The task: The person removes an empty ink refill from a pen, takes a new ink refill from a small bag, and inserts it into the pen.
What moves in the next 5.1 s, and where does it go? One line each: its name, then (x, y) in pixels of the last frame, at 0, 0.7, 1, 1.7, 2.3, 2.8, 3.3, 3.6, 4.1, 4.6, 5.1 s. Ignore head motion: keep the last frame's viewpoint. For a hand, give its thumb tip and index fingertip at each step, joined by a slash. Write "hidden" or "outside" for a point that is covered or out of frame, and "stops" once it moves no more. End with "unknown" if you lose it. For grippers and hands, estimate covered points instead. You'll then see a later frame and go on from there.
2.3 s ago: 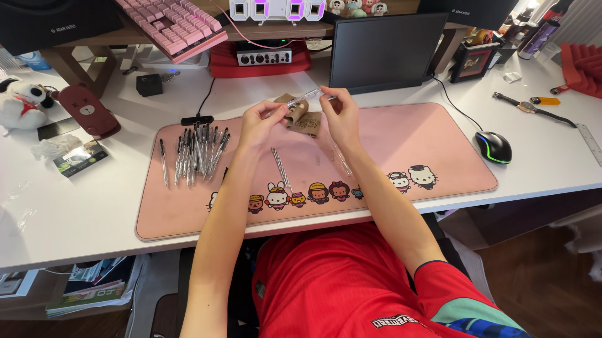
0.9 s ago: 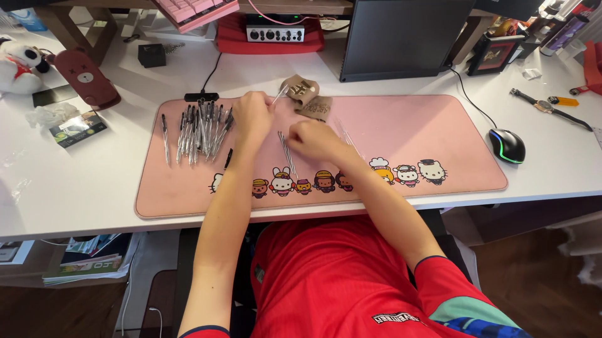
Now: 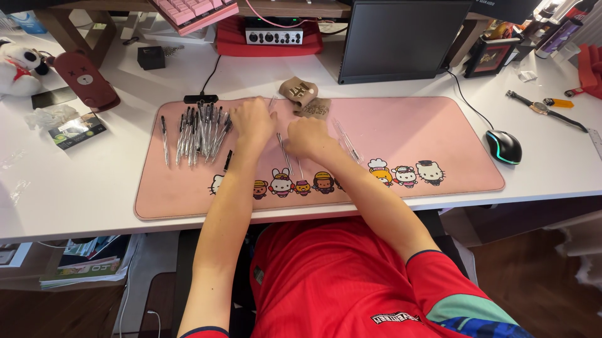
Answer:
thin ink refill: (298, 163) (284, 105) (276, 74) (291, 78) (299, 82) (301, 87) (301, 86) (308, 89) (306, 91) (306, 104) (306, 116)
left hand: (274, 115)/(263, 111) (301, 101)/(306, 107) (281, 89)/(289, 95) (293, 91)/(293, 96) (298, 94)/(298, 100) (301, 96)/(300, 102) (299, 96)/(298, 101) (305, 99)/(303, 104) (306, 100)/(303, 105) (307, 99)/(307, 96) (306, 110)/(315, 109)
right hand: (287, 142)/(296, 138) (305, 77)/(306, 81) (285, 103)/(291, 96) (313, 80)/(311, 79) (299, 78)/(298, 76) (306, 77)/(305, 81) (304, 79)/(303, 83) (316, 72)/(315, 79) (315, 74)/(314, 80) (320, 76)/(316, 82) (320, 77)/(317, 82)

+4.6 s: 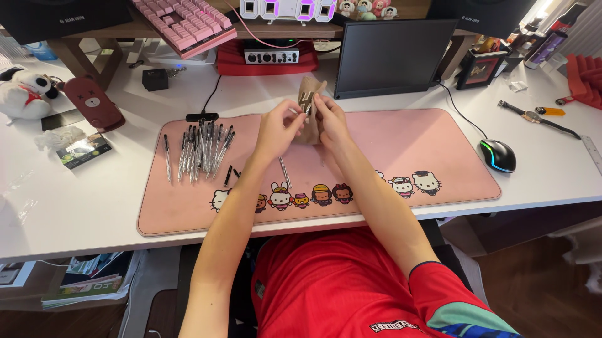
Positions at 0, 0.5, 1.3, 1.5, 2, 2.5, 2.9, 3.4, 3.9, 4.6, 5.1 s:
thin ink refill: (303, 122) (303, 133) (294, 117) (291, 128) (300, 115) (303, 110) (312, 107) (302, 96) (304, 98) (313, 102) (303, 95)
left hand: (304, 117)/(304, 114) (303, 128)/(312, 126) (296, 106)/(300, 111) (303, 111)/(301, 117) (301, 116)/(302, 118) (301, 117)/(302, 117) (301, 121)/(303, 119) (297, 110)/(296, 109) stops
right hand: (316, 94)/(313, 100) (316, 95)/(313, 100) (308, 96)/(308, 98) (303, 100)/(302, 101) (311, 94)/(311, 102) (309, 96)/(310, 105) (326, 88)/(325, 96) (303, 100)/(304, 103) (302, 102)/(302, 108) (326, 88)/(324, 97) (302, 101)/(302, 107)

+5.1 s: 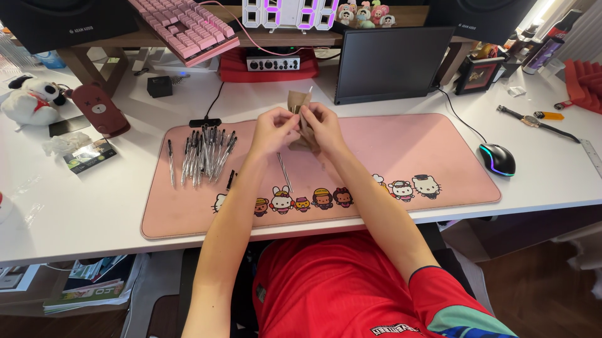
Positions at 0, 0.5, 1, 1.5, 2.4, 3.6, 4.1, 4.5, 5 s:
clear pen barrel: hidden hidden hidden hidden hidden hidden hidden (270, 126) (296, 127)
thin ink refill: (304, 101) (305, 113) (311, 112) (294, 98) (289, 95) (307, 107) (316, 113) (320, 111) (340, 99)
small brown bag: (302, 119) (304, 118) (313, 116) (319, 112) (310, 123) stops
left hand: (300, 118)/(299, 118) (303, 121)/(302, 121) (303, 124)/(302, 124) (290, 110)/(289, 111) (286, 107)/(284, 108) (301, 120)/(300, 119) (278, 121)/(268, 116) (272, 136)/(263, 129) (297, 126)/(297, 127)
right hand: (303, 107)/(303, 113) (308, 104)/(309, 112) (321, 96)/(321, 103) (334, 91)/(336, 91) (316, 124)/(317, 108) (313, 104)/(312, 99) (325, 103)/(330, 91) (329, 100)/(334, 90) (352, 91)/(362, 83)

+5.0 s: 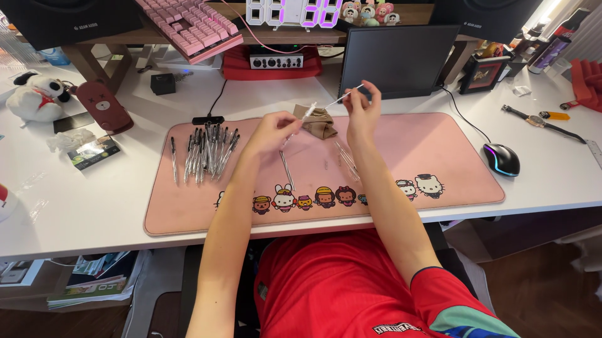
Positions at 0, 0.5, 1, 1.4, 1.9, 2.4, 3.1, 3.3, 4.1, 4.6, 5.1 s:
clear pen barrel: (298, 126) (302, 129) (302, 129) (302, 126) (300, 123) (300, 123) (299, 126) (281, 116) (269, 125) (265, 132) (265, 132)
thin ink refill: (342, 98) (344, 96) (344, 96) (327, 103) (309, 112) hidden hidden hidden hidden hidden hidden
left hand: (299, 125)/(300, 126) (303, 129)/(305, 129) (304, 129)/(306, 129) (304, 127)/(305, 128) (300, 121)/(302, 123) (301, 124)/(303, 124) (304, 122)/(306, 120) (285, 120)/(280, 118) (275, 129)/(264, 129) (227, 82)/(230, 96) (215, 88)/(215, 101)
right hand: (355, 90)/(364, 82) (358, 88)/(367, 82) (358, 89)/(366, 81) (336, 94)/(342, 85) (322, 100)/(319, 98) (314, 104)/(312, 96) (310, 107)/(310, 98) (313, 106)/(314, 96) (315, 103)/(314, 105) (260, 169)/(262, 166) (224, 182)/(242, 173)

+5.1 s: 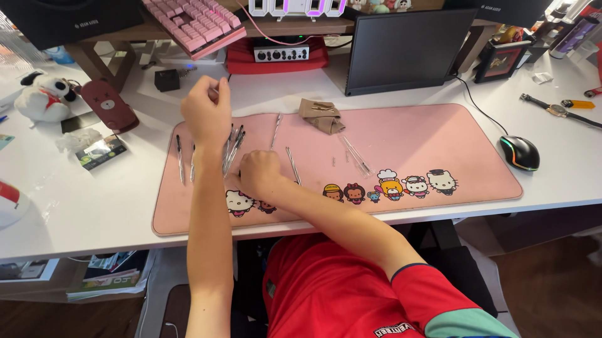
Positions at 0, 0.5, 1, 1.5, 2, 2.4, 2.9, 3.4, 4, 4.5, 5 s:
small brown bag: (321, 115) (321, 115) (321, 115) (321, 115) (321, 115) (316, 109) (309, 110) stops
black pen cap: hidden hidden hidden hidden (325, 88) (296, 86) (292, 88) (297, 89) (296, 88) (300, 102) (303, 99)
left hand: (222, 82)/(223, 95) (220, 91)/(223, 102) (223, 91)/(226, 103) (234, 88)/(237, 99) (315, 99)/(314, 98) (291, 99)/(290, 98) (290, 99)/(288, 96) (294, 100)/(294, 98) (294, 101)/(295, 98) (304, 103)/(303, 99) (308, 105)/(306, 102)
right hand: (233, 177)/(251, 168) (249, 171)/(253, 168) (251, 165)/(253, 168) (258, 141)/(258, 143) (317, 92)/(316, 96) (308, 107)/(310, 94) (309, 118)/(310, 112) (321, 88)/(322, 87) (328, 82)/(325, 84) (311, 87)/(310, 86) (310, 89)/(312, 98)

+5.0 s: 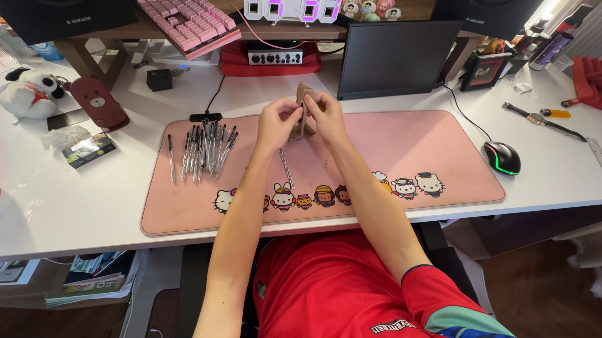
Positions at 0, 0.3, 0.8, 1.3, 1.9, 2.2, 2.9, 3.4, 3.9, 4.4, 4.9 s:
black pen cap: (298, 105) (298, 105) (297, 104) (293, 102) (287, 101) (282, 99) hidden hidden hidden hidden hidden
left hand: (302, 111)/(301, 108) (300, 108)/(300, 106) (299, 108)/(298, 106) (302, 110)/(300, 104) (294, 100)/(290, 97) (282, 95)/(285, 94) (298, 102)/(297, 104) (295, 101)/(300, 119) (298, 102)/(301, 118) (301, 106)/(299, 112) (297, 105)/(299, 120)

